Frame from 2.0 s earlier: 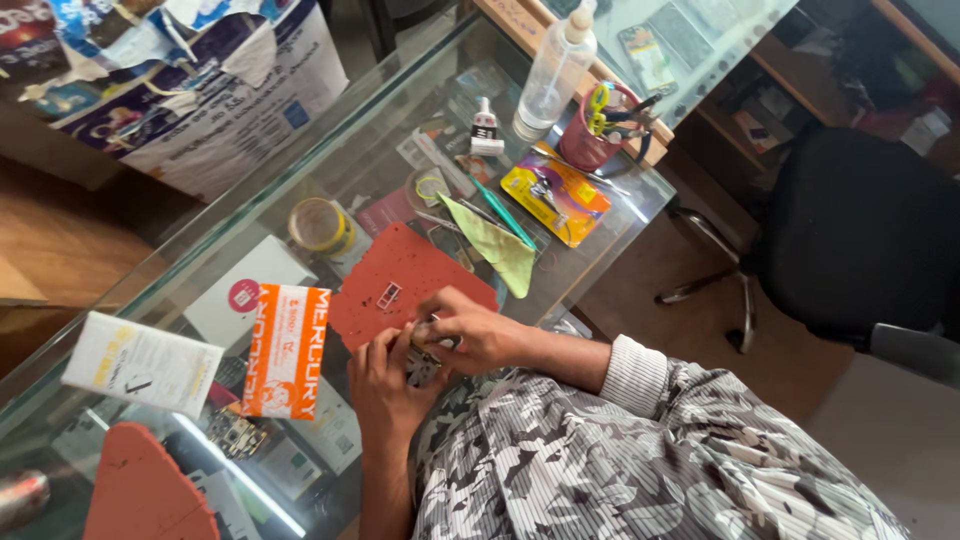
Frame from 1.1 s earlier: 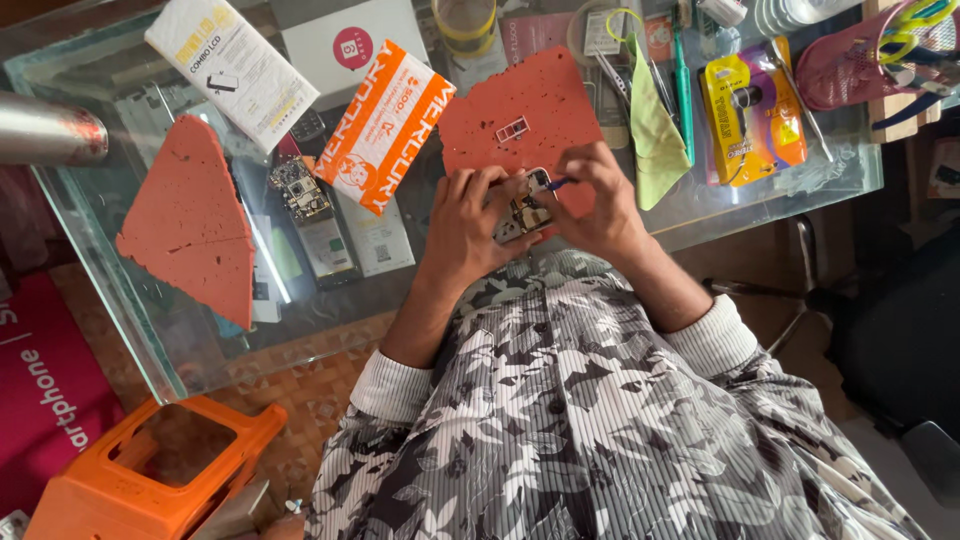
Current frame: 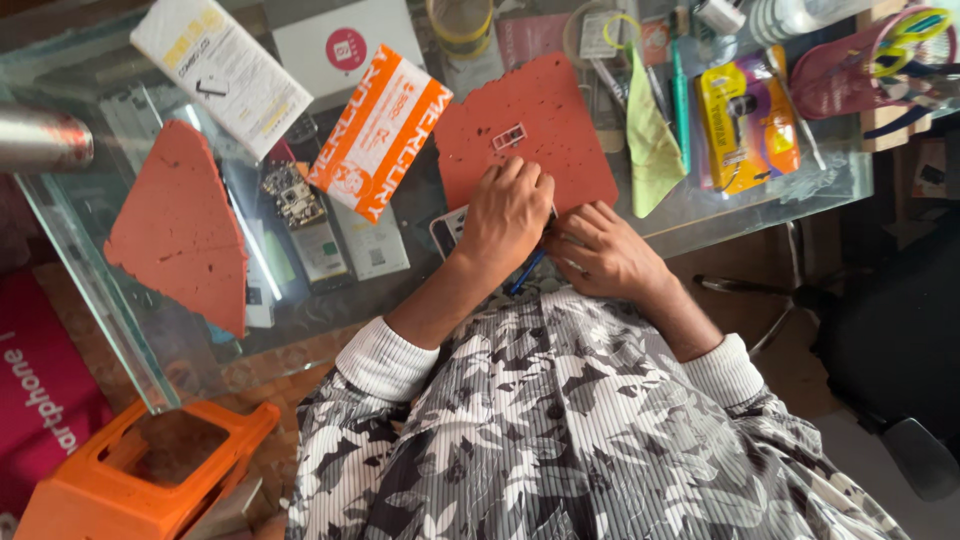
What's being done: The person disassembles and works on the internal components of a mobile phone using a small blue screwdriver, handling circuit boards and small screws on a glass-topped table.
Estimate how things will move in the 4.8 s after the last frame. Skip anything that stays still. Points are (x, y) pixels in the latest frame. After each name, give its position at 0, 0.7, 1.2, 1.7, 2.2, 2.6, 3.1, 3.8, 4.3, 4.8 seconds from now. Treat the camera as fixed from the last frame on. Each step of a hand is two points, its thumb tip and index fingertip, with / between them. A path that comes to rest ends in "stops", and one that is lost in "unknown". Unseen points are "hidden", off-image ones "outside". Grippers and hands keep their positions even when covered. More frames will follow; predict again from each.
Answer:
small blue screwdriver: (526, 270) (527, 271) (523, 273) (585, 178) (565, 174) (541, 189) (530, 183) (539, 172) (540, 165) (543, 173)
left hand: (540, 194)/(537, 195) (498, 159)/(492, 155) (480, 164)/(478, 155) (539, 249)/(512, 205) (534, 244)/(508, 206) (534, 245)/(507, 207) (533, 244)/(507, 206) (535, 241)/(508, 206) (513, 222)/(512, 212) (521, 215)/(506, 209)
right hand: (559, 259)/(548, 247) (553, 259)/(546, 245) (544, 262)/(525, 249) (582, 189)/(620, 161) (561, 185)/(594, 169) (542, 191)/(559, 182) (525, 194)/(538, 181) (535, 186)/(554, 164) (534, 172)/(547, 152) (545, 188)/(558, 159)

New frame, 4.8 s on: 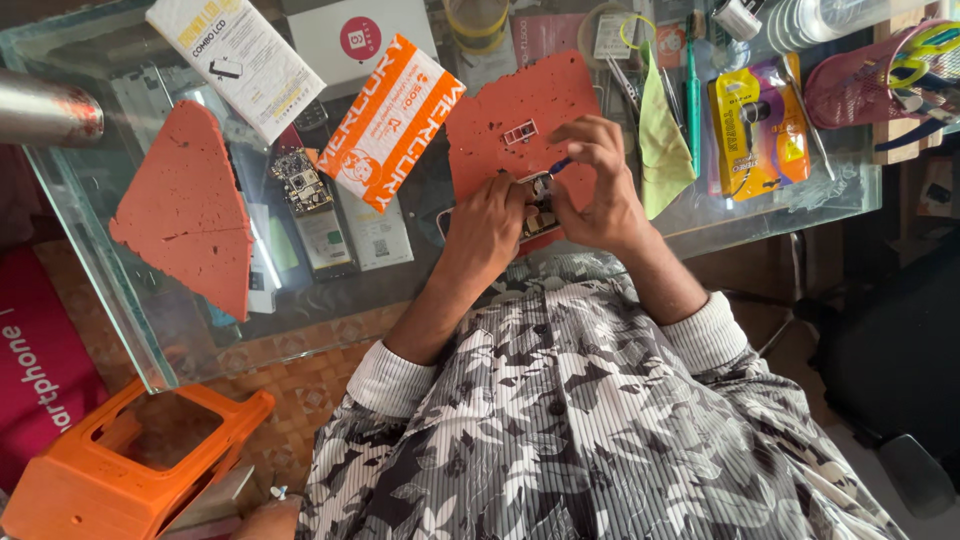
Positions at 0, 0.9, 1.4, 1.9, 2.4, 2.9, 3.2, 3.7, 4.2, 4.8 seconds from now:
small blue screwdriver: (561, 164) (571, 153) (605, 185) (602, 192) (601, 182) (595, 165) (590, 165) (568, 165) (625, 169) (589, 214)
left hand: (533, 206)/(519, 199) (544, 209)/(526, 193) (545, 202)/(527, 187) (545, 203)/(528, 193) (547, 202)/(526, 193) (547, 206)/(528, 200) (546, 208)/(527, 200) (550, 206)/(528, 195) (553, 203)/(526, 193) (554, 199)/(523, 187)
right hand: (561, 179)/(578, 149) (569, 163)/(592, 123) (591, 198)/(642, 171) (592, 201)/(634, 187) (592, 189)/(633, 176) (585, 175)/(624, 160) (578, 174)/(613, 159) (559, 176)/(593, 156) (610, 179)/(667, 151) (581, 221)/(622, 206)

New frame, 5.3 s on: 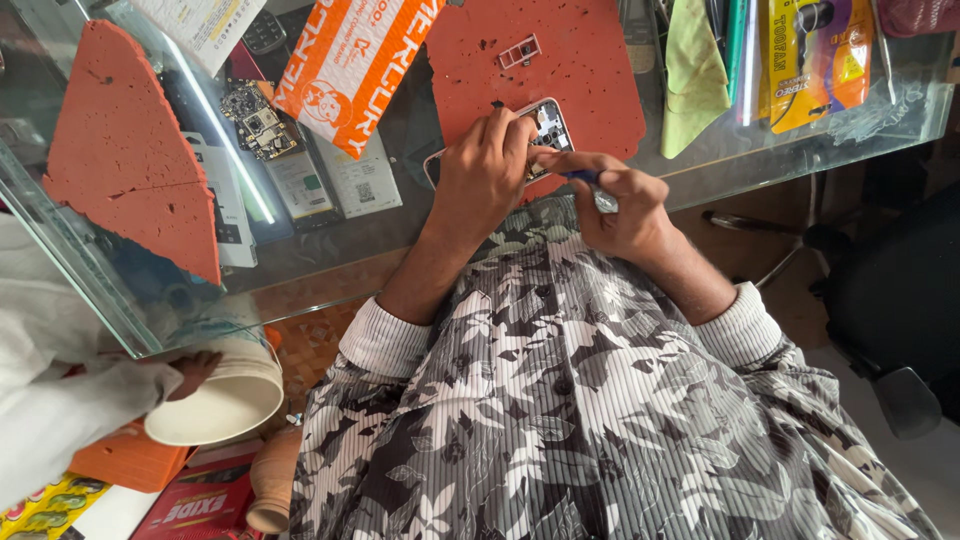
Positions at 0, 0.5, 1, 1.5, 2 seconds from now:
small blue screwdriver: (582, 175) (561, 181) (558, 185) (560, 163) (565, 176)
right hand: (572, 177)/(599, 169) (560, 187)/(568, 185) (557, 187)/(561, 191) (549, 167)/(567, 159) (574, 176)/(566, 177)

